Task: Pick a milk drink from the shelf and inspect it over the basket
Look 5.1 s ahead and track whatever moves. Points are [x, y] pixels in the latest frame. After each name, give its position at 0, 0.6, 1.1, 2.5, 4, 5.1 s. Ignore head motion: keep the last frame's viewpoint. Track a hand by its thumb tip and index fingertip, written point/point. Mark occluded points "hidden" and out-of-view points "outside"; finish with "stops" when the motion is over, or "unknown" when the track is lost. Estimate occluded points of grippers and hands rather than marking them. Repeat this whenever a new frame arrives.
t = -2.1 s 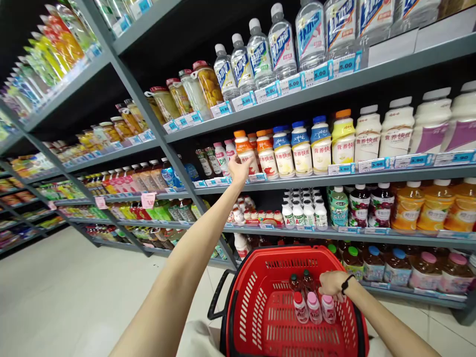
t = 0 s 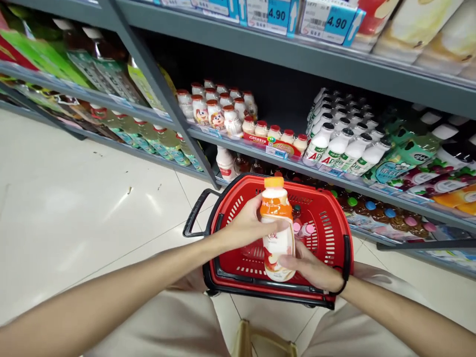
white milk drink bottle with orange cap: [277, 229] [274, 229] [276, 230] [275, 231] [267, 209] [266, 215]
left hand: [290, 225]/[281, 206] [291, 231]/[286, 209] [294, 233]/[288, 215] [292, 233]/[284, 217] [249, 172]/[257, 183] [252, 173]/[255, 181]
right hand: [277, 262]/[264, 245] [266, 271]/[268, 261] [266, 274]/[268, 261] [264, 275]/[266, 258] [280, 244]/[291, 212] [276, 253]/[286, 219]

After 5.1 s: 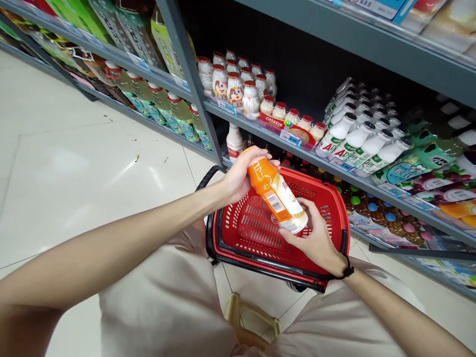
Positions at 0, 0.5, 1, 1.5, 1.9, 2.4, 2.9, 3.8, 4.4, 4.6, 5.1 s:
white milk drink bottle with orange cap: [276, 193] [267, 193] [274, 194] [274, 196] [272, 195] [275, 191] [285, 192] [280, 191] [283, 196] [284, 196] [278, 191]
left hand: [269, 149]/[270, 158] [256, 137]/[266, 150] [266, 139]/[277, 150] [265, 144]/[274, 154] [262, 144]/[268, 153] [263, 139]/[264, 148] [273, 143]/[274, 153] [269, 146]/[268, 149] [271, 150]/[270, 154] [272, 151]/[269, 153] [265, 142]/[263, 148]
right hand: [280, 230]/[293, 201] [282, 232]/[274, 213] [283, 236]/[288, 223] [276, 239]/[296, 218] [276, 240]/[294, 219] [297, 222]/[290, 223] [316, 201]/[287, 213] [309, 206]/[284, 214] [313, 201]/[288, 223] [312, 202]/[289, 231] [304, 214]/[287, 210]

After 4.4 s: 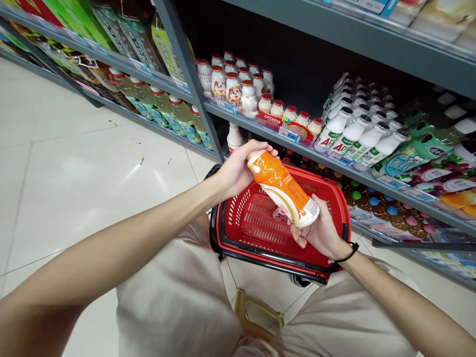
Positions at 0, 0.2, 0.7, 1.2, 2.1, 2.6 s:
white milk drink bottle with orange cap: [282, 188] [283, 189] [276, 184] [278, 182] [271, 189] [275, 189]
left hand: [268, 144]/[267, 148] [269, 145]/[267, 148] [262, 136]/[261, 143] [262, 140]/[259, 145] [256, 124]/[272, 144] [252, 126]/[270, 146]
right hand: [311, 193]/[287, 215] [310, 194]/[288, 223] [302, 205]/[286, 203] [293, 215]/[304, 190] [282, 224]/[282, 200] [282, 225]/[294, 194]

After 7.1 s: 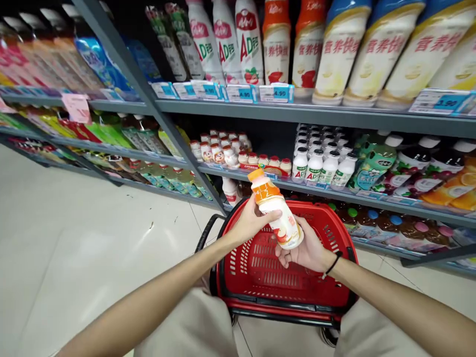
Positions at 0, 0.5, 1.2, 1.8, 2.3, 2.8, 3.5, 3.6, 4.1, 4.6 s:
white milk drink bottle with orange cap: [276, 209] [256, 219] [264, 220] [263, 226] [269, 228] stops
left hand: [284, 216]/[275, 196] [262, 214]/[262, 200] [268, 221]/[266, 205] [267, 219]/[264, 200] [280, 233]/[277, 216] stops
right hand: [294, 217]/[274, 240] [268, 241]/[270, 242] [271, 250]/[284, 234] [271, 270]/[271, 256] [271, 272]/[274, 260] [269, 274]/[273, 262] stops

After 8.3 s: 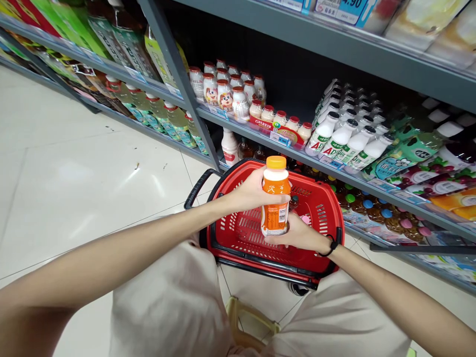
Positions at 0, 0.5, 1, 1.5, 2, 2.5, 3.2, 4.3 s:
white milk drink bottle with orange cap: [275, 196] [275, 196] [274, 197] [274, 194] [275, 194] [276, 195] [270, 193] [278, 186]
left hand: [291, 204]/[285, 186] [291, 203]/[286, 185] [290, 203]/[285, 184] [290, 199]/[285, 182] [292, 195]/[285, 182] [294, 199]/[287, 184] [287, 189]/[277, 173] [288, 185]/[278, 160]
right hand: [264, 241]/[266, 229] [265, 241]/[266, 230] [263, 241]/[266, 231] [263, 239]/[265, 227] [264, 239]/[267, 229] [266, 242]/[267, 232] [262, 241]/[263, 229] [279, 229]/[276, 210]

